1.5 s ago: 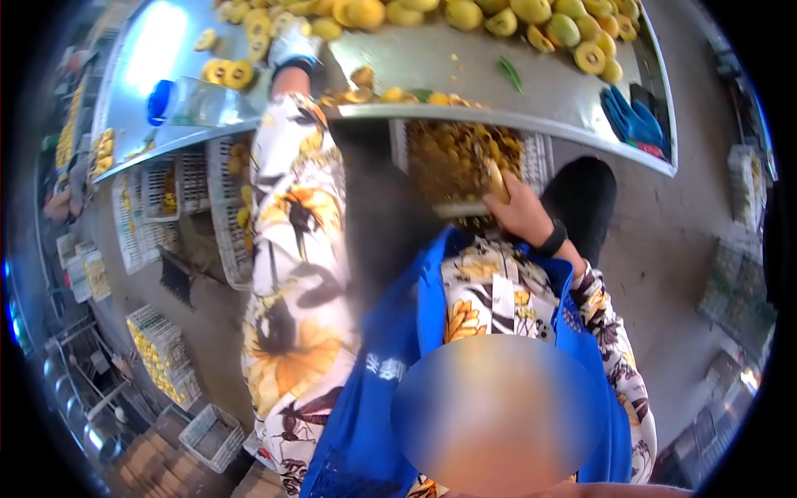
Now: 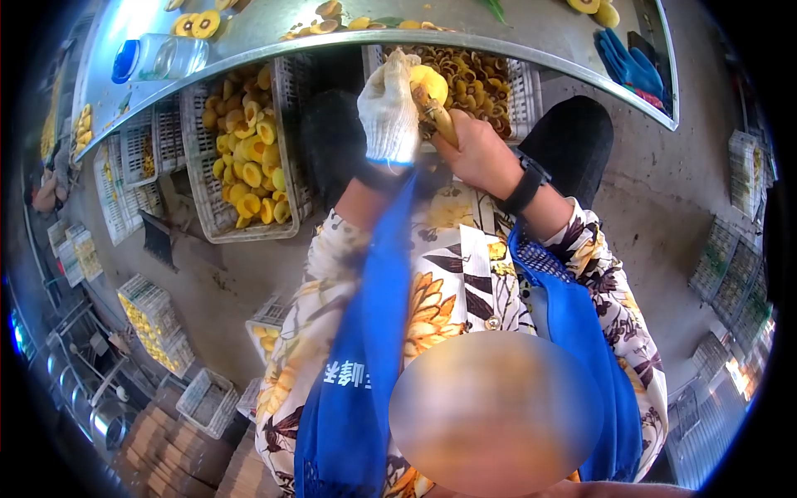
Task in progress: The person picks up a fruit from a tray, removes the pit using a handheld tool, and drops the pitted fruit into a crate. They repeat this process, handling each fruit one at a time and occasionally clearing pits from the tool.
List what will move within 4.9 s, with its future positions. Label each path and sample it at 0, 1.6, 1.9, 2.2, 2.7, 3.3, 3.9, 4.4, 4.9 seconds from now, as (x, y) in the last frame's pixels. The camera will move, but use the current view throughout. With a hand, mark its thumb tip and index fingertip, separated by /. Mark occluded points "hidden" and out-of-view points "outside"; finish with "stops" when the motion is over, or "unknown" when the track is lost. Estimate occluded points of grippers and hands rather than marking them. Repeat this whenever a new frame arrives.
wooden-handled pitting tool: (440, 120) (466, 71) (451, 63) (468, 67) (477, 79) (444, 99) (439, 112) (484, 59) (436, 99)
yellow peach half: hidden (323, 20) (425, 75) (431, 85) (450, 105) (418, 75) (416, 90) (443, 69) (411, 75)
left hand: (395, 57)/(417, 62) outside (405, 52)/(431, 57) (386, 51)/(425, 54) (414, 39)/(453, 64) (364, 45)/(408, 44) (404, 29)/(435, 67) (399, 27)/(445, 36) (351, 40)/(409, 44)
right hand: (434, 136)/(449, 132) (437, 96)/(457, 47) (435, 99)/(441, 50) (449, 82)/(466, 76) (458, 98)/(474, 63) (437, 118)/(457, 112) (437, 132)/(449, 122) (450, 68)/(451, 65) (429, 118)/(446, 111)

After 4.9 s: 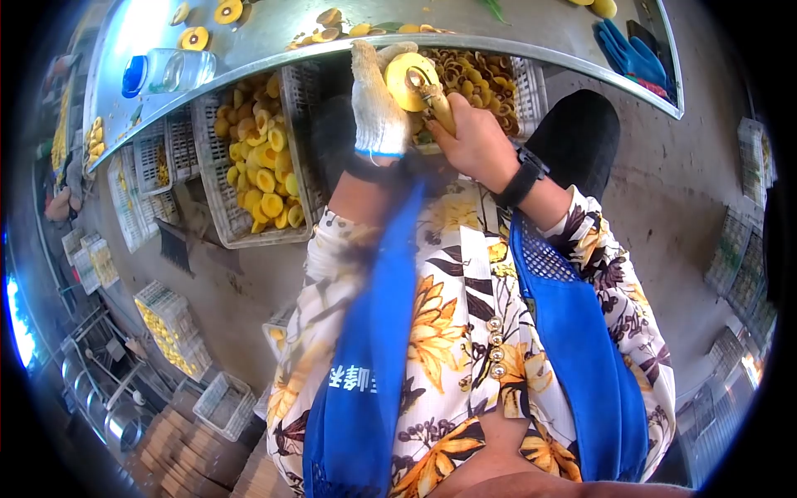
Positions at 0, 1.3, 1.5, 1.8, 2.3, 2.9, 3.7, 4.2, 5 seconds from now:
wooden-handled pitting tool: (437, 103) (424, 116) (424, 118) (415, 116) (445, 119) (433, 53) (435, 87) (428, 97) (454, 70)
yellow peach half: hidden outside outside outside outside outside (412, 61) (412, 60) (371, 61)
left hand: (348, 49)/(407, 50) (403, 52)/(423, 62) (405, 49)/(422, 63) (365, 55)/(394, 64) (252, 9)/outside outside (390, 11)/(429, 36) (382, 23)/(412, 32) (328, 37)/(367, 35)
right hand: (432, 123)/(449, 115) (422, 161)/(418, 154) (433, 168)/(412, 151) (421, 160)/(407, 151) (436, 146)/(446, 143) (421, 80)/(439, 63) (437, 113)/(448, 95) (414, 126)/(424, 126) (428, 93)/(435, 84)

